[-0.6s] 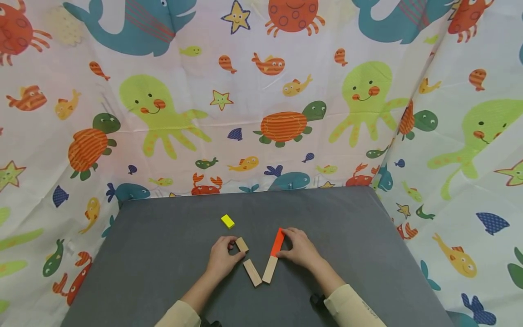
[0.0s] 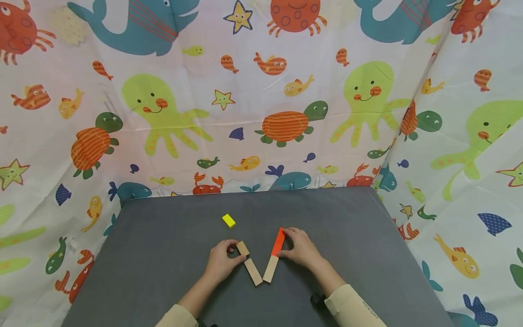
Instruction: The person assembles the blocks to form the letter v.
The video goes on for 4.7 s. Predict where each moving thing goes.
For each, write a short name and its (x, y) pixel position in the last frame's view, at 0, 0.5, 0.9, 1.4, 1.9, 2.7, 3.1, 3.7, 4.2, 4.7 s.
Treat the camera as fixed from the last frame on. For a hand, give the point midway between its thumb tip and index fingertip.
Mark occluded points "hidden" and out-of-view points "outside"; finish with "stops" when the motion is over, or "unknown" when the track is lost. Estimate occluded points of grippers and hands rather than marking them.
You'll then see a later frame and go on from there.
left hand: (245, 249) (244, 249) (244, 249) (246, 250) (246, 251) (243, 243) (240, 237) (235, 225) (231, 219) (231, 221)

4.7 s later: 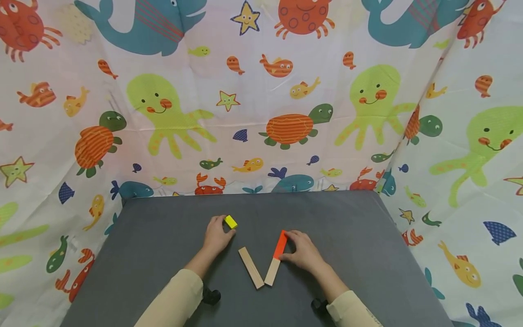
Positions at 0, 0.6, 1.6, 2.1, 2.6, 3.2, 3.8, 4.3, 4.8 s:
yellow block: (230, 222) (231, 223) (231, 229) (229, 233) (230, 235) (232, 237) (235, 240) stops
left hand: (233, 222) (233, 222) (233, 230) (231, 233) (232, 236) (234, 238) (237, 240) stops

